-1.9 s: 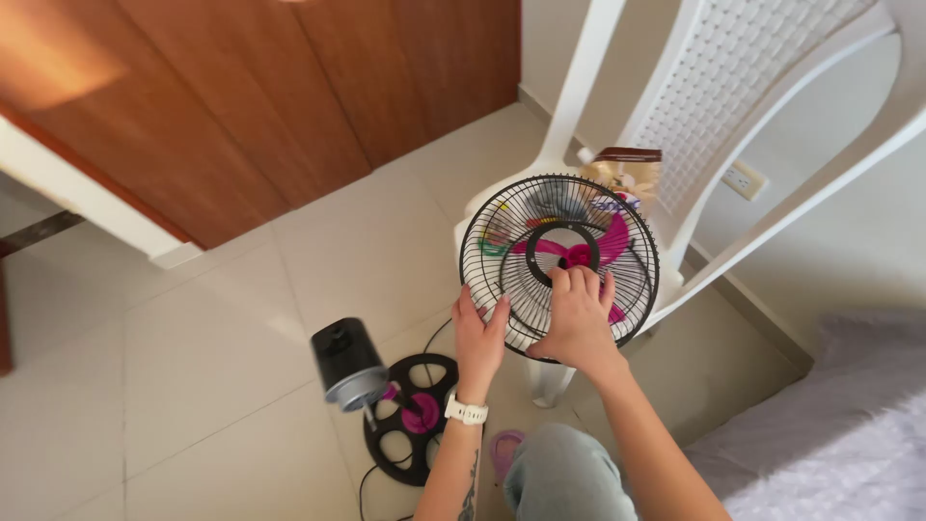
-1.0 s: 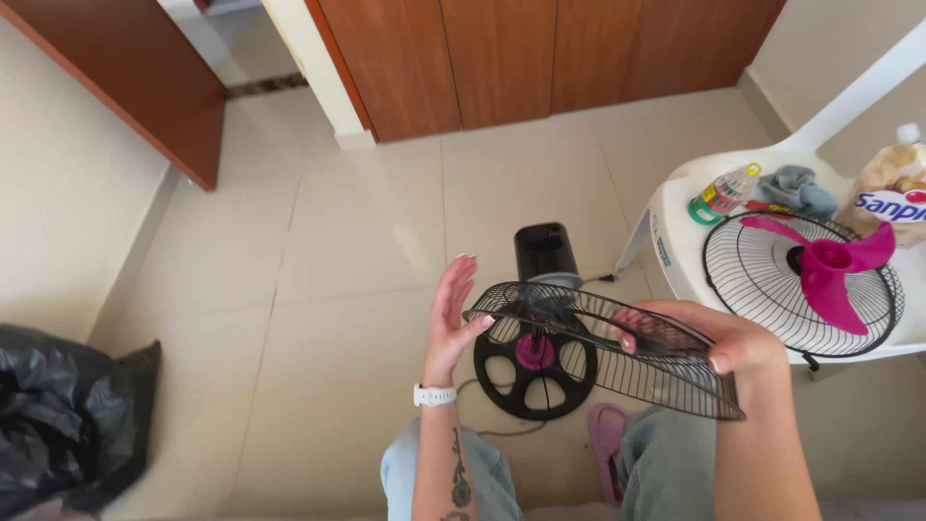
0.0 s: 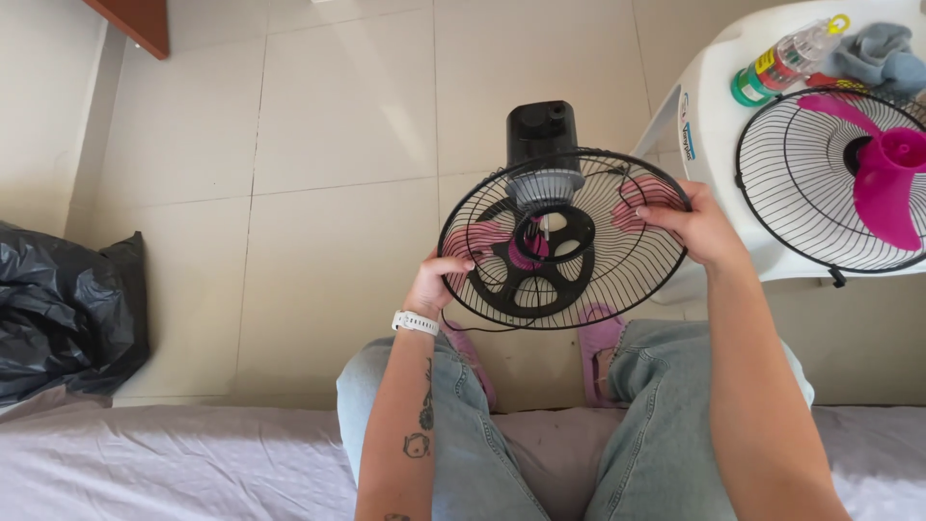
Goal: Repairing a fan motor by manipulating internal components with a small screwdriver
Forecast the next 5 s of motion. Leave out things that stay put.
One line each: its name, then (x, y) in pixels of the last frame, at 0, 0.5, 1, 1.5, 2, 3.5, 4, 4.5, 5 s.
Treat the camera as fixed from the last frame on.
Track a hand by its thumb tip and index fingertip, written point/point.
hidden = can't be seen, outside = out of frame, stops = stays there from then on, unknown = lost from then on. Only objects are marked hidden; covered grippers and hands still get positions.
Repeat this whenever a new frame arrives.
black wire rear fan grille: (561, 239) (570, 236) (550, 218) (552, 195) (550, 190) (546, 197) (546, 185) (545, 181) (546, 176)
left hand: (473, 275)/(472, 234) (460, 300)/(446, 256) (450, 221)/(450, 190) (460, 195)/(462, 182) (459, 193)/(460, 184) (447, 219)/(452, 199) (446, 202)/(450, 183) (442, 196)/(445, 179) (441, 188)/(444, 170)
right hand: (630, 218)/(630, 191) (631, 203)/(633, 181) (611, 200)/(612, 175) (623, 160)/(623, 152) (618, 155)/(625, 134) (641, 212)/(632, 176) (635, 192)/(633, 164) (638, 183)/(635, 161) (641, 181)/(637, 164)

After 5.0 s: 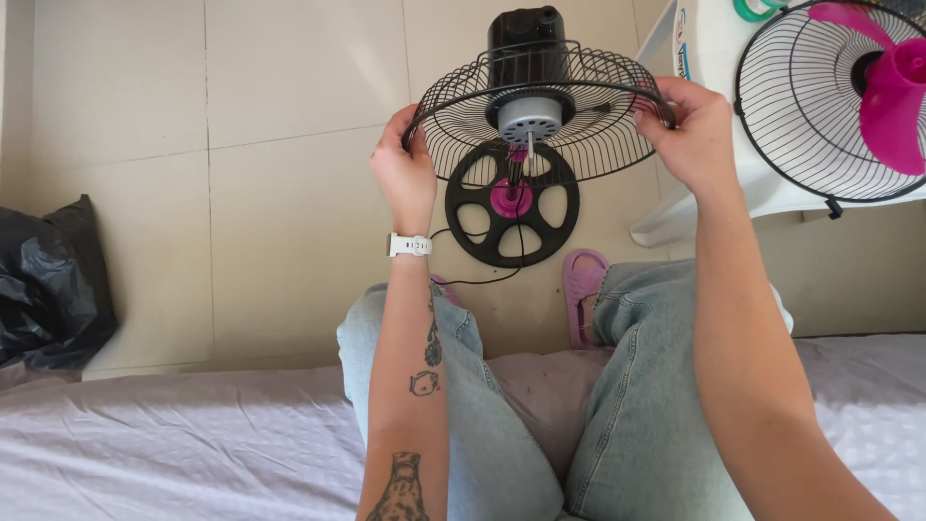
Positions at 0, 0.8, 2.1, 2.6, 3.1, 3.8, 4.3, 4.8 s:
pink three-blade fan propeller: (904, 72) (904, 72) (900, 71) (894, 53) (865, 31) (847, 53) (798, 143) (646, 252)
bunch of small metal screws: hidden hidden (873, 84) (859, 71) (818, 55) (779, 86) (721, 174) (621, 255)
left hand: (415, 130)/(417, 109) (432, 145)/(397, 112) (794, 139)/(790, 126) (767, 97)/(766, 95) (753, 96)/(756, 96) (757, 106)/(753, 113) (677, 182)/(684, 203) (541, 212)/(572, 207)
right hand: (638, 114)/(634, 93) (617, 150)/(635, 89) (834, 145)/(871, 143) (851, 130)/(849, 128) (812, 116)/(811, 113) (825, 103)/(815, 111) (763, 165)/(758, 154) (655, 250)/(654, 210)

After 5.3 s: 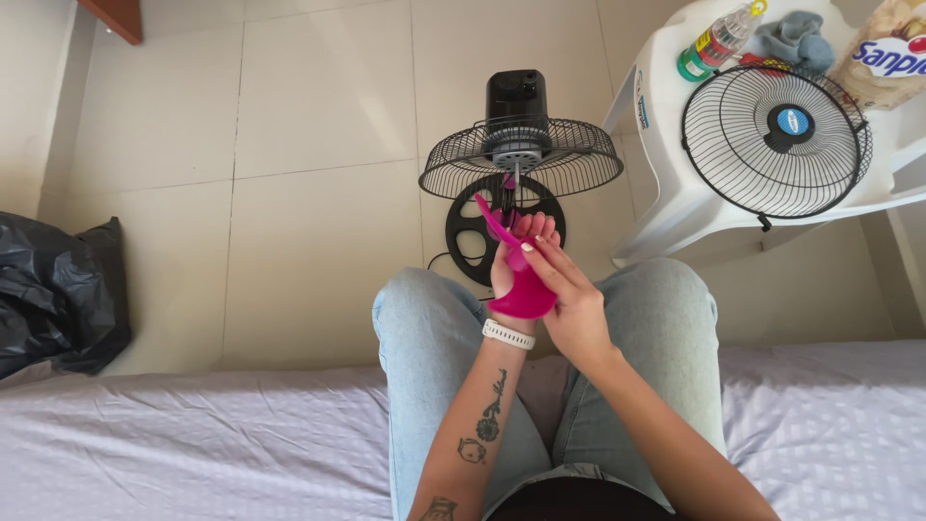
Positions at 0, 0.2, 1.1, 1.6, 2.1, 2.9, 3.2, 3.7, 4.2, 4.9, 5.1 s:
pink three-blade fan propeller: (521, 268) (559, 239) (787, 140) (863, 108) stops
small red and yellow screwdriver: (761, 61) (761, 61) (761, 61) (775, 56) (733, 66) (748, 101) (632, 188) (588, 201) (605, 201) (579, 241) (585, 234)
bunch of small metal screws: (540, 263) (523, 264) hidden hidden hidden hidden (582, 211) (553, 211) (542, 234) hidden hidden
left hand: (511, 233)/(528, 217) (509, 232)/(519, 220) (724, 152)/(721, 156) (763, 115)/(759, 121) (760, 108)/(752, 113) (669, 152)/(673, 159) (563, 162)/(616, 174) (522, 161)/(589, 163) (552, 193)/(570, 196) (549, 184)/(558, 189) (549, 185)/(558, 192)
right hand: (539, 280)/(523, 249) (552, 263)/(572, 223) (798, 133)/(821, 163) (786, 53)/(781, 47) (732, 76)/(731, 70) (697, 112)/(712, 87) (599, 193)/(598, 182) (560, 202)/(557, 193) (574, 200)/(574, 191) (556, 225)/(561, 234) (567, 222)/(571, 242)

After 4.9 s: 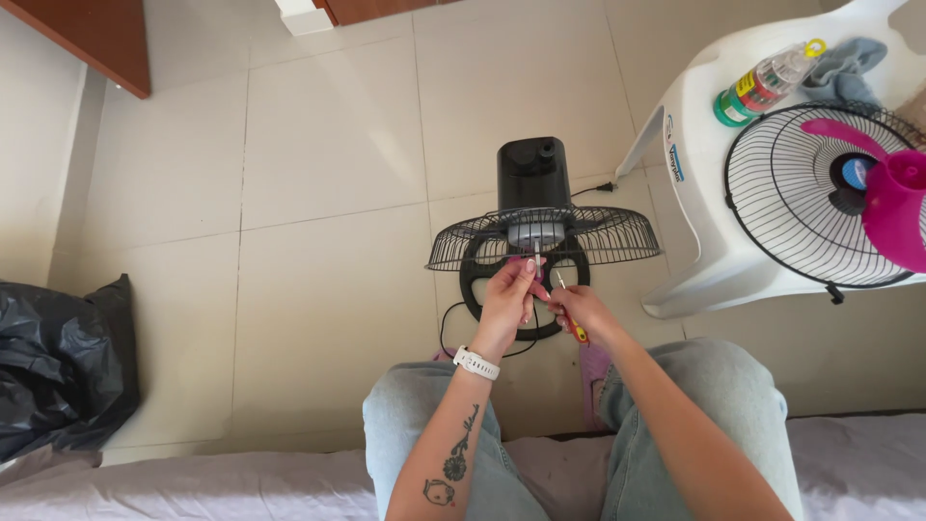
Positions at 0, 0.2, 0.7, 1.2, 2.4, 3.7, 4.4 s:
black wire rear fan grille: (541, 237) (541, 237) (539, 211) (539, 190) (502, 232) (468, 193) (488, 147)
black fan stand with motor: (534, 190) (534, 190) (533, 171) (528, 162) (502, 192) (477, 165) (491, 144)
small red and yellow screwdriver: (572, 316) (580, 299) hidden hidden hidden (622, 298) (593, 198)
left hand: (531, 261)/(542, 264) (532, 260)/(543, 267) (533, 239)/(537, 252) (539, 225)/(553, 237) (516, 222)/(532, 230) (504, 204)/(522, 208) (517, 201)/(535, 206)
right hand: (546, 297)/(552, 307) (560, 285)/(566, 306) (539, 237)/(541, 251) (522, 255)/(530, 266) (498, 283)/(514, 283) (610, 254)/(608, 267) (558, 177)/(564, 181)

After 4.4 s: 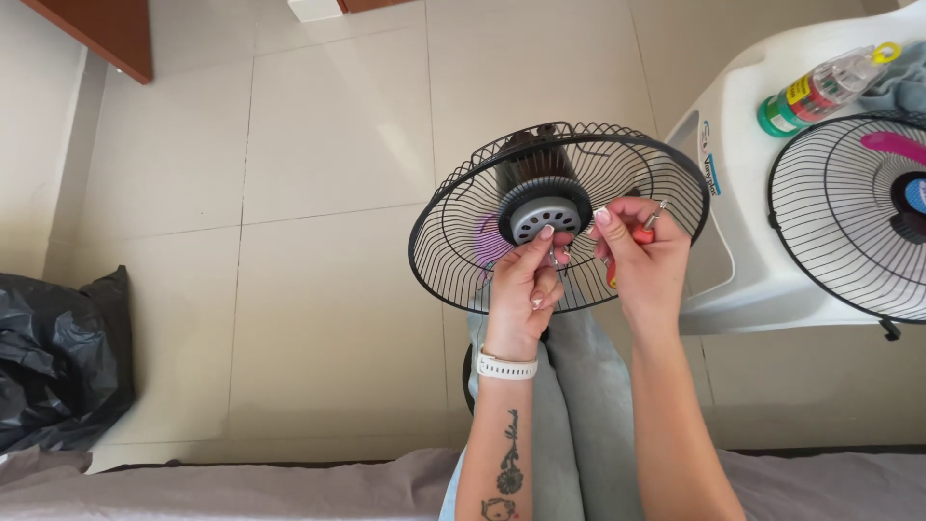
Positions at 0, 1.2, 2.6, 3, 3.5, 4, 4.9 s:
black wire rear fan grille: (554, 216) (572, 212) (568, 213) (568, 215) (574, 214) (582, 216) (586, 214)
black fan stand with motor: (538, 187) (553, 183) (547, 184) (547, 182) (548, 183) (555, 184) (559, 184)
small red and yellow screwdriver: (639, 237) (699, 197) (672, 257) (643, 237) (649, 220) (658, 215) (658, 218)
left hand: (547, 230)/(567, 236) (563, 233)/(583, 241) (549, 221)/(572, 241) (550, 221)/(572, 243) (556, 220)/(580, 243) (568, 222)/(591, 245) (575, 225)/(598, 249)
right hand: (599, 209)/(605, 214) (670, 156)/(672, 166) (638, 206)/(649, 214) (592, 207)/(606, 204) (599, 203)/(610, 202) (608, 201)/(616, 198) (617, 206)/(619, 204)

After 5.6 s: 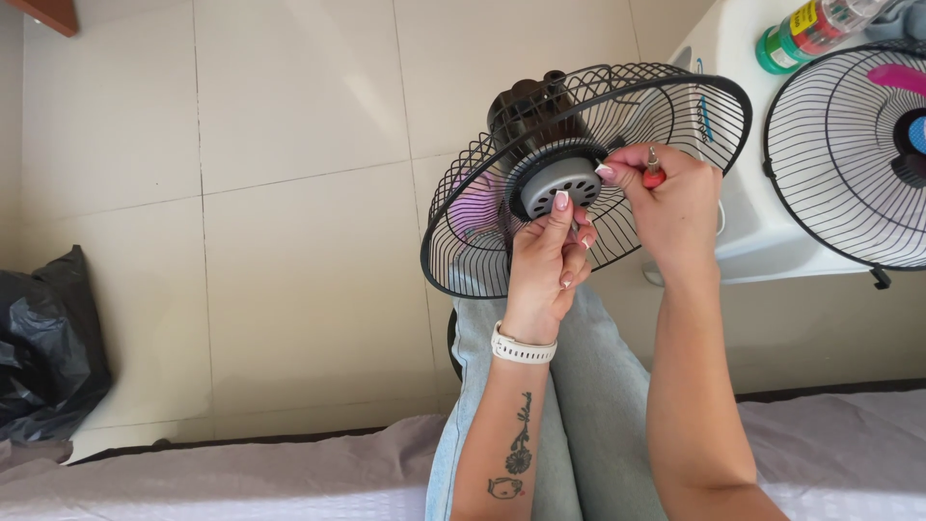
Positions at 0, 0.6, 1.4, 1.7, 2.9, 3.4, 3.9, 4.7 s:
small red and yellow screwdriver: (653, 175) (652, 189) (654, 194) (653, 185) (720, 187) (718, 190) (720, 199) (714, 189)
right hand: (599, 163)/(608, 164) (595, 159)/(611, 163) (605, 170)/(614, 176) (601, 169)/(612, 174) (685, 153)/(694, 158) (683, 158)/(689, 166) (685, 157)/(688, 162) (674, 158)/(678, 163)

